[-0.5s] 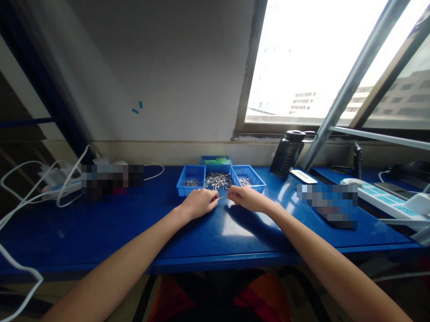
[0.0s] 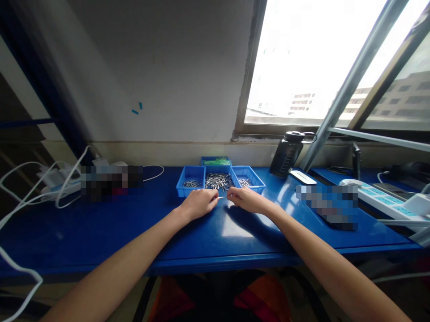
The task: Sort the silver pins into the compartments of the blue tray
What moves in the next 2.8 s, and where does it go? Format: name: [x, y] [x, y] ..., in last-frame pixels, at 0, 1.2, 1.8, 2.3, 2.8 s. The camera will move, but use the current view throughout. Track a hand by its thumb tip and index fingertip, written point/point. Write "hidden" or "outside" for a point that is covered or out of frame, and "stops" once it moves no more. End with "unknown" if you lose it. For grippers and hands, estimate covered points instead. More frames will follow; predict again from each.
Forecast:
silver pin: [222, 198] [223, 193] [247, 176] hidden hidden
right hand: [230, 198]/[228, 200] [231, 194]/[229, 196] [248, 176]/[249, 177] [230, 198]/[228, 199] [232, 197]/[234, 194]

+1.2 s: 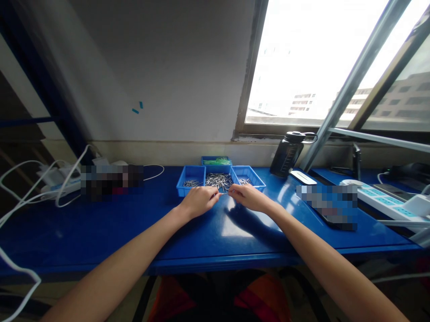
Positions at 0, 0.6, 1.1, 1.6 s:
silver pin: [224, 193] [247, 176] hidden hidden
right hand: [231, 194]/[230, 196] [248, 176]/[249, 177] [230, 198]/[228, 199] [232, 197]/[234, 194]

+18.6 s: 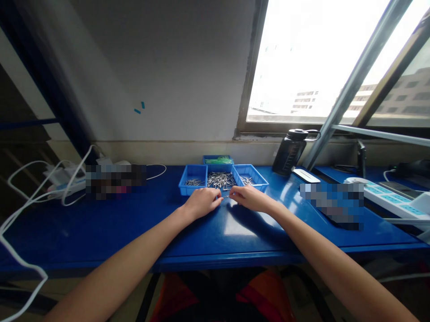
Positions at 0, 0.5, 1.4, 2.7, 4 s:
silver pin: [225, 197] [226, 190] [225, 193] [245, 173] hidden
left hand: [224, 199]/[220, 200] [221, 200]/[219, 200] [220, 194]/[216, 196] [219, 199]/[216, 192] [222, 202]/[220, 202]
right hand: [232, 197]/[230, 198] [232, 199]/[231, 198] [232, 193]/[233, 201] [247, 175]/[248, 177] [232, 197]/[229, 200]

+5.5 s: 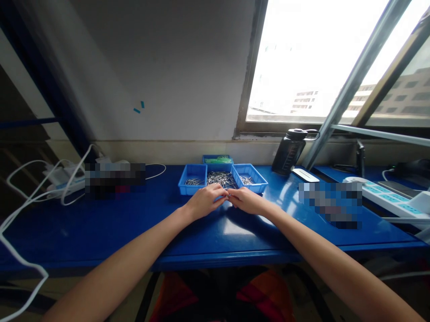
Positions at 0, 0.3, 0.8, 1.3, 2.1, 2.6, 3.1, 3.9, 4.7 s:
left hand: [225, 198]/[228, 198] [222, 200]/[221, 199] [221, 197]/[218, 200] [219, 198]/[218, 198] [223, 197]/[222, 197] [224, 201]/[225, 200] [224, 201]/[221, 200] [222, 200]/[219, 201] [221, 199]/[217, 200]

